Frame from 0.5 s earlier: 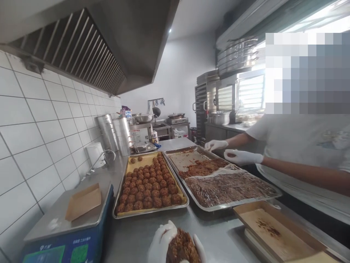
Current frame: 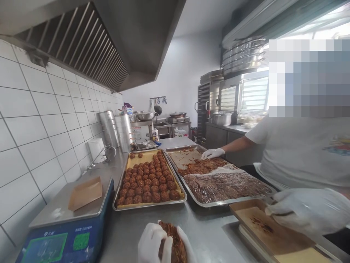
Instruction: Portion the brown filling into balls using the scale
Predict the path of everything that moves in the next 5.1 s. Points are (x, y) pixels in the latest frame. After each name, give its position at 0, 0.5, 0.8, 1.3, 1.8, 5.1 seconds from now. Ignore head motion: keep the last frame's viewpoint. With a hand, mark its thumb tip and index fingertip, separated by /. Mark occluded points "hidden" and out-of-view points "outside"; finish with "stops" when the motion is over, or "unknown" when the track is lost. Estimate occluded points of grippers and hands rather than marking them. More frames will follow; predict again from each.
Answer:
large lump of brown filling: (174, 245) (171, 249) (171, 247) (170, 248) hidden (169, 239)
brown filling ball: hidden hidden hidden (143, 226) (130, 214) (91, 182)
left hand: (165, 237)/(168, 243) (159, 231)/(163, 226) (158, 227)/(159, 232) (152, 216)/(149, 229) (131, 213)/(130, 205) (97, 173)/(94, 178)

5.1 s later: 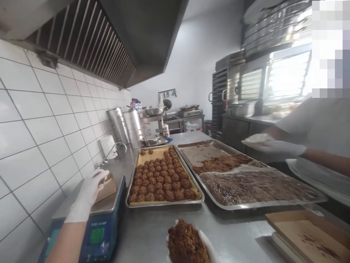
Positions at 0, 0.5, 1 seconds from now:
large lump of brown filling: (186, 243) (188, 246) (195, 241)
brown filling ball: (102, 180) (140, 152) (150, 154)
left hand: (107, 171)/(105, 175) (142, 148)/(140, 147) (195, 247)/(186, 224)
right hand: (195, 227)/(179, 227) (196, 229)/(180, 226) (201, 234)/(189, 229)

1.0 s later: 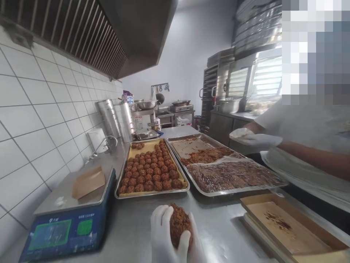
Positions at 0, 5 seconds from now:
left hand: (180, 231)/(172, 211) (76, 183)/(80, 182)

